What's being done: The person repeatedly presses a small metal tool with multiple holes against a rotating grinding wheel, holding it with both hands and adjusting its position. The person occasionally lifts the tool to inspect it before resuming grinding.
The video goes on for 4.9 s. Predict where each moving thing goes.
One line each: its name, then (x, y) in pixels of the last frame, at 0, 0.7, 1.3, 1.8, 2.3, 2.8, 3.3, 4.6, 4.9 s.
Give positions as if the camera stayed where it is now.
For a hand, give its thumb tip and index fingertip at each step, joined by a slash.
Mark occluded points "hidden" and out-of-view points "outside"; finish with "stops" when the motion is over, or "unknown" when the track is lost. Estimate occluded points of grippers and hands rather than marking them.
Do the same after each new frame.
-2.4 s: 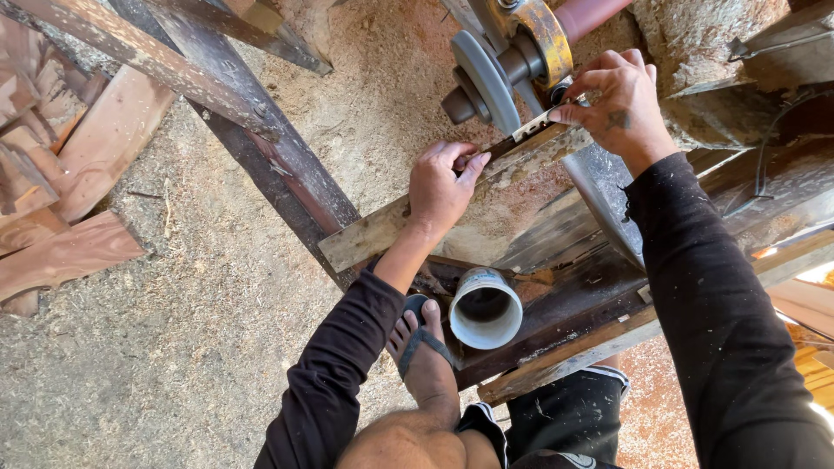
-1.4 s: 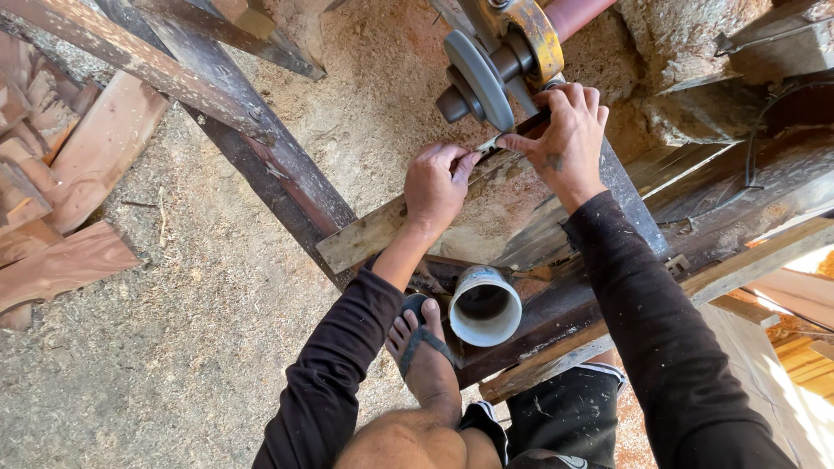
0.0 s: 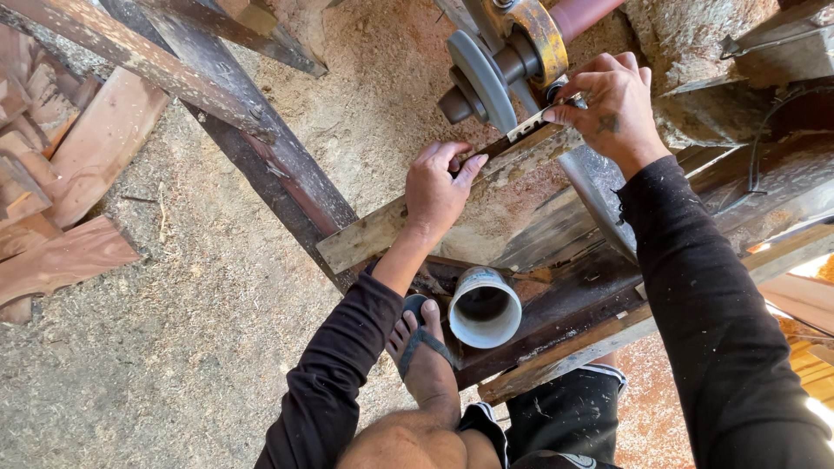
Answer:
small slotted metal blade: (526, 126) (527, 122) (576, 85) (566, 223) (556, 346) hidden hidden (614, 303) (628, 315)
left hand: (484, 159)/(469, 151) (521, 136)/(505, 132) (554, 102)/(538, 108) (556, 172)/(549, 166) (560, 341)/(562, 337) (521, 332)/(518, 332) (535, 326)/(533, 326) (632, 312)/(623, 293) (623, 317)/(634, 299)
right hand: (546, 121)/(562, 104) (544, 121)/(560, 99) (663, 175)/(685, 163) (703, 297)/(724, 289) (717, 325)/(740, 318) (724, 330)/(742, 322) (726, 327)/(745, 319) (619, 315)/(615, 300) (635, 324)/(639, 306)

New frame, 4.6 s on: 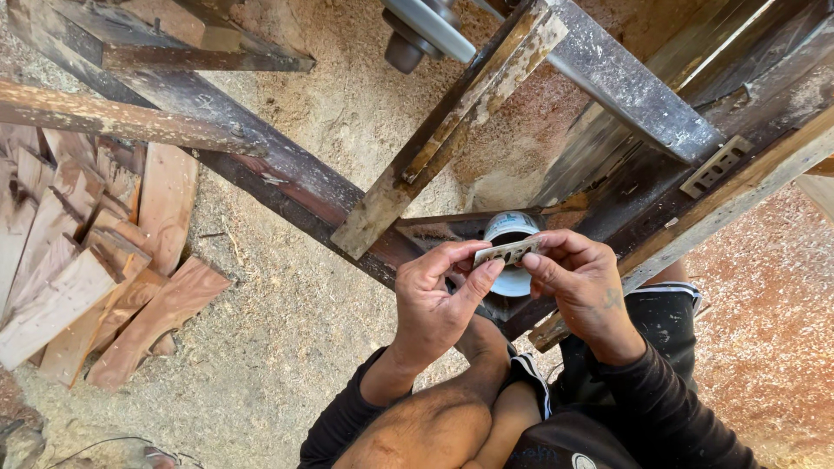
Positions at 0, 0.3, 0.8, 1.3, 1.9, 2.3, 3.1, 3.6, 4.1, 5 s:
small slotted metal blade: (506, 253) (515, 263) (517, 268) (516, 258) (499, 159) (455, 62) (471, 41) (482, 26) (472, 40) (455, 65)
left hand: (495, 265)/(489, 246) (489, 271)/(486, 254) (488, 275)/(489, 262) (486, 273)/(481, 256) (467, 175)/(462, 170) (437, 86)/(431, 92) (461, 58)/(450, 61) (452, 71)/(437, 72) (465, 59)/(454, 62) (447, 84)/(438, 89)
right hand: (532, 259)/(530, 244) (545, 265)/(546, 246) (551, 275)/(553, 252) (554, 263)/(553, 235) (528, 153)/(532, 136) (516, 44)/(525, 12) (487, 33)/(501, 0) (505, 13)/outside (491, 31)/outside (472, 61)/(486, 9)

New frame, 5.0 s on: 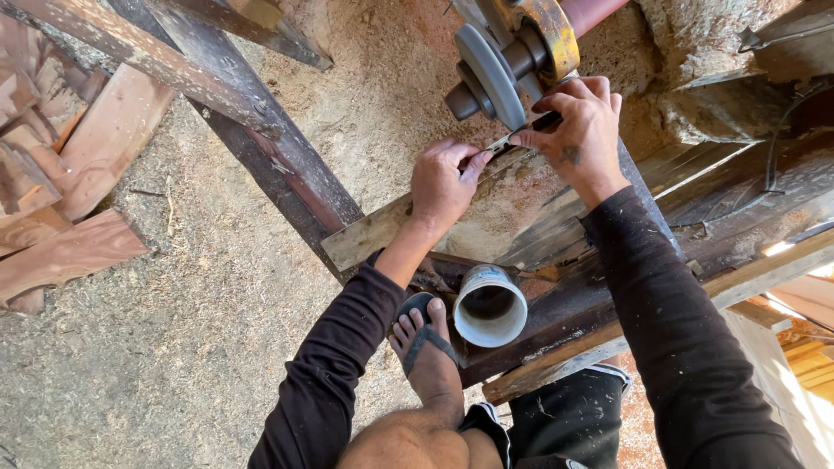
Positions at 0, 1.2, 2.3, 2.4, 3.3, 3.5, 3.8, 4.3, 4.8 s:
small slotted metal blade: (499, 143) (533, 123) (500, 141) (499, 145) (518, 134) (525, 130) (528, 128) (510, 136) (494, 149)
right hand: (515, 146)/(539, 110) (557, 119)/(575, 98) (510, 147)/(540, 108) (509, 149)/(539, 111) (539, 130)/(559, 109) (545, 125)/(565, 104) (551, 125)/(569, 100) (521, 140)/(545, 109) (506, 150)/(536, 111)

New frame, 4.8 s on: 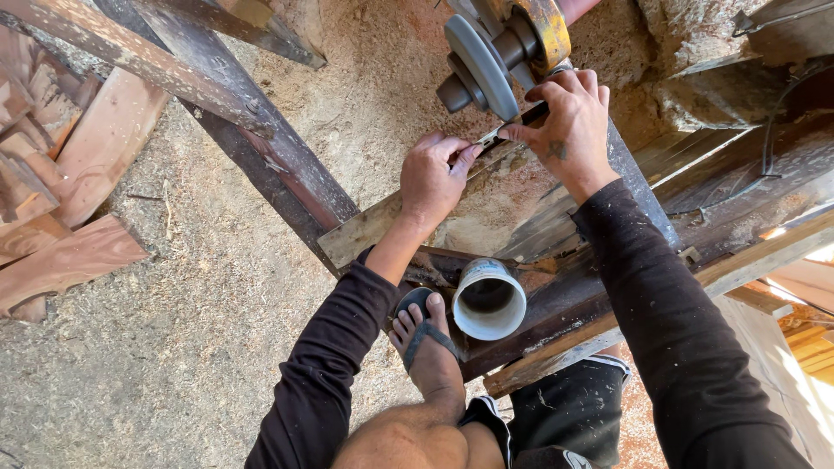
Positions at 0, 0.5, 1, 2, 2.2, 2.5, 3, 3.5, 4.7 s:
small slotted metal blade: (489, 138) (508, 124) (523, 116) (502, 129) (495, 133) (493, 134) (509, 124) (517, 121) (497, 132)
left hand: (479, 150)/(468, 151) (500, 138)/(486, 139) (488, 146)/(473, 142) (489, 142)/(480, 142) (485, 145)/(474, 146) (482, 147)/(472, 149) (496, 142)/(483, 140) (492, 142)/(480, 139) (487, 145)/(475, 147)
right hand: (502, 139)/(531, 99) (520, 126)/(537, 99) (541, 113)/(560, 90) (516, 131)/(538, 92) (509, 134)/(536, 91) (508, 137)/(532, 99) (523, 126)/(543, 99) (536, 117)/(558, 95) (509, 134)/(538, 94)

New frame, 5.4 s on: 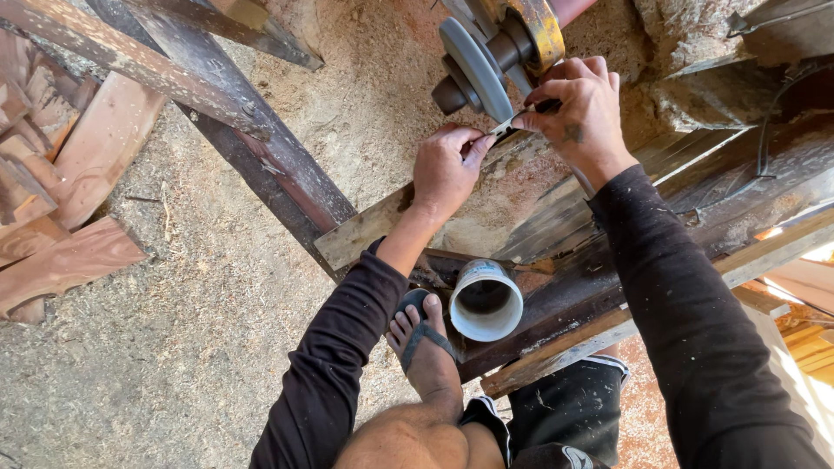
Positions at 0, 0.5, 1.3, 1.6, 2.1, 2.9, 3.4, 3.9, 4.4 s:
right hand: (514, 129)/(530, 101) (536, 116)/(556, 94) (531, 117)/(547, 92) (519, 122)/(542, 94) (504, 136)/(532, 99) (511, 132)/(528, 105) (530, 120)/(550, 96) (526, 118)/(548, 96) (540, 128)/(563, 106)

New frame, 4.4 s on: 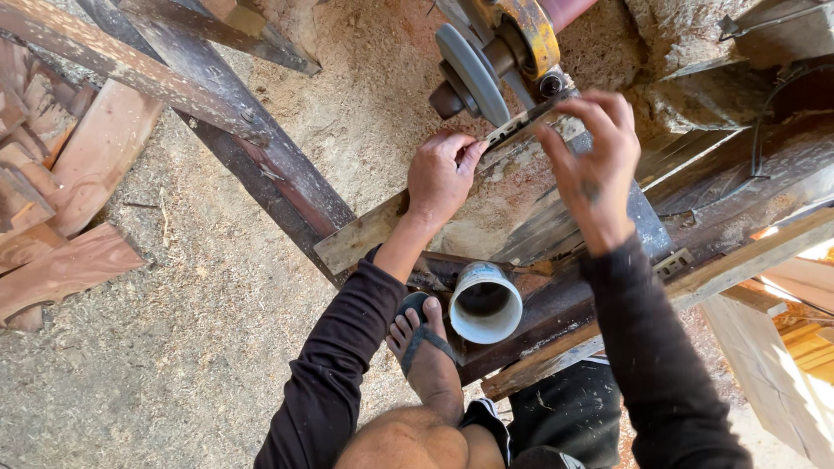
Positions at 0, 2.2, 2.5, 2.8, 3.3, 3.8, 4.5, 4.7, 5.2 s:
small slotted metal blade: (504, 129) hidden hidden (461, 223) (436, 258) (480, 297) (501, 310) stops
left hand: (485, 145)/(473, 147) (499, 281)/(489, 280) (507, 271)/(498, 267) (466, 232)/(466, 228) (414, 259)/(419, 247) (456, 301)/(455, 288) (501, 343)/(493, 313) (510, 350)/(498, 315) (511, 349)/(498, 313)

